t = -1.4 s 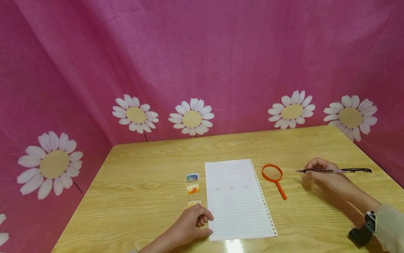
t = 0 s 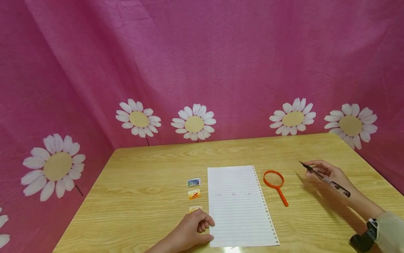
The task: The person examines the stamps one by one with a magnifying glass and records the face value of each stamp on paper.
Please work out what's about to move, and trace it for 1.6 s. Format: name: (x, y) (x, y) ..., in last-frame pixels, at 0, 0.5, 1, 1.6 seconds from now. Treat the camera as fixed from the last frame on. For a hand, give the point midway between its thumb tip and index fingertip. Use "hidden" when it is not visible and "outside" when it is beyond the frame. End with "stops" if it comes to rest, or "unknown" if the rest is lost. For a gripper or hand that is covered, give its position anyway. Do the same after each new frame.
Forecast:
black patterned pen: (326, 179) (319, 186) (313, 195) hidden
right hand: (303, 167) (309, 164) (297, 173) unknown

